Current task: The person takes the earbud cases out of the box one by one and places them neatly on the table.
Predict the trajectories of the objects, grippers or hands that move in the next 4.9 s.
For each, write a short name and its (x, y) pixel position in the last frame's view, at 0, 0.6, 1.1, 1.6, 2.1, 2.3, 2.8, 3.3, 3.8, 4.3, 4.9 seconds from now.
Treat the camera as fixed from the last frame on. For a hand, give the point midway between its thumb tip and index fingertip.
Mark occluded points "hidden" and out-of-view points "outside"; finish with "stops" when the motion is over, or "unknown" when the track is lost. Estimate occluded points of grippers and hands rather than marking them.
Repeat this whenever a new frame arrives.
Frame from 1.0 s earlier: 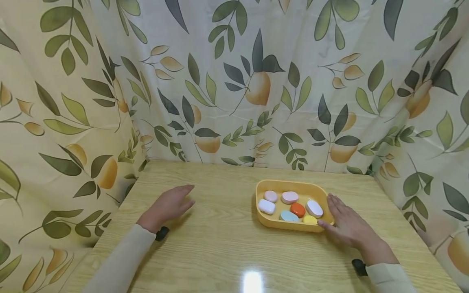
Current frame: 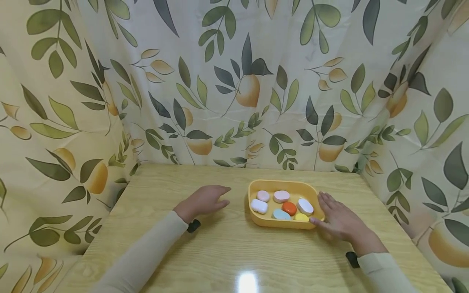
left hand: (238, 195) (254, 191) (263, 191) (273, 194) (280, 188) (280, 185) (284, 184) (287, 191) (292, 196) (294, 197) (289, 201)

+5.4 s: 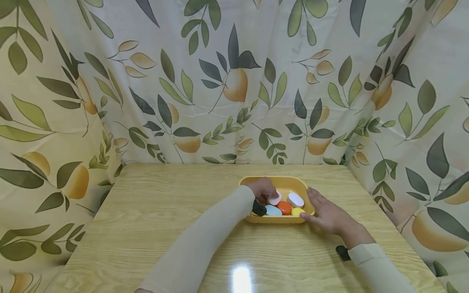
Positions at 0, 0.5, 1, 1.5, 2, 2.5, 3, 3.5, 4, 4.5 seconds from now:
pale pink oval earbud case: (274, 199) (275, 196) (275, 195) (272, 194) (268, 193) (263, 192) (249, 189) (236, 189) (228, 190) (217, 192)
left hand: (283, 198) (285, 195) (285, 193) (282, 192) (278, 190) (274, 191) (260, 187) (248, 185) (239, 186) (227, 188)

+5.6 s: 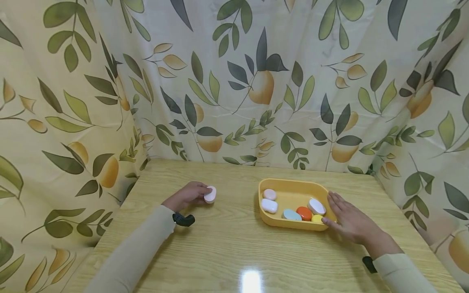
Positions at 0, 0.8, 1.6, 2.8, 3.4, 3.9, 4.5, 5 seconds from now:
pale pink oval earbud case: (210, 195) (197, 194) (197, 193) (189, 192) stops
left hand: (220, 190) (206, 190) (207, 188) (199, 188) (197, 187) (195, 188) (202, 178) (215, 175)

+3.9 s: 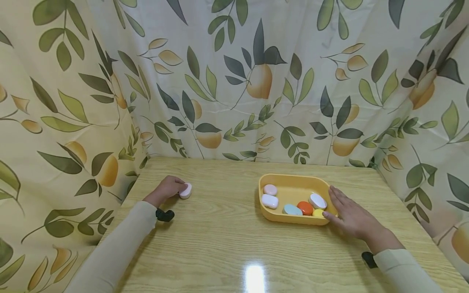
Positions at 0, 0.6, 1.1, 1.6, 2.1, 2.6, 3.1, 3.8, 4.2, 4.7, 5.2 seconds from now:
left hand: (195, 185) (202, 175) (214, 172) (234, 174) (252, 173) (265, 173) (282, 181) (298, 194) (302, 201) (305, 207) (307, 213)

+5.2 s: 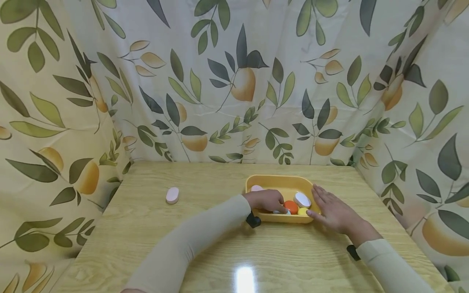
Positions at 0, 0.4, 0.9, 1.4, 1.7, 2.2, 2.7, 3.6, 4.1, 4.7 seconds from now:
light blue oval earbud case: (282, 212) (283, 211) (283, 211) (281, 207) (281, 206) (278, 201) (269, 196) (258, 191) (249, 190) (236, 190)
left hand: (292, 212) (290, 213) (291, 209) (290, 208) (291, 204) (286, 199) (278, 194) (267, 188) (259, 186) (245, 187)

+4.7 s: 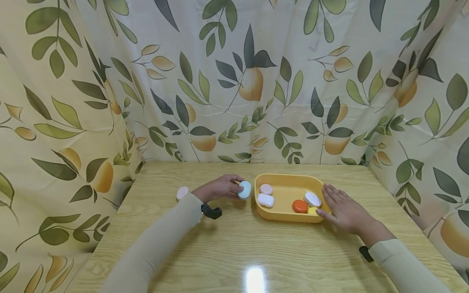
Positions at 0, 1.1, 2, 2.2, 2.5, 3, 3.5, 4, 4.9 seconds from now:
light blue oval earbud case: (244, 190) (221, 191) (212, 193) (212, 194) (209, 189) (189, 185) (173, 185) (170, 189) (173, 192)
left hand: (253, 186) (230, 187) (221, 190) (221, 191) (217, 186) (198, 181) (181, 182) (178, 186) (182, 187)

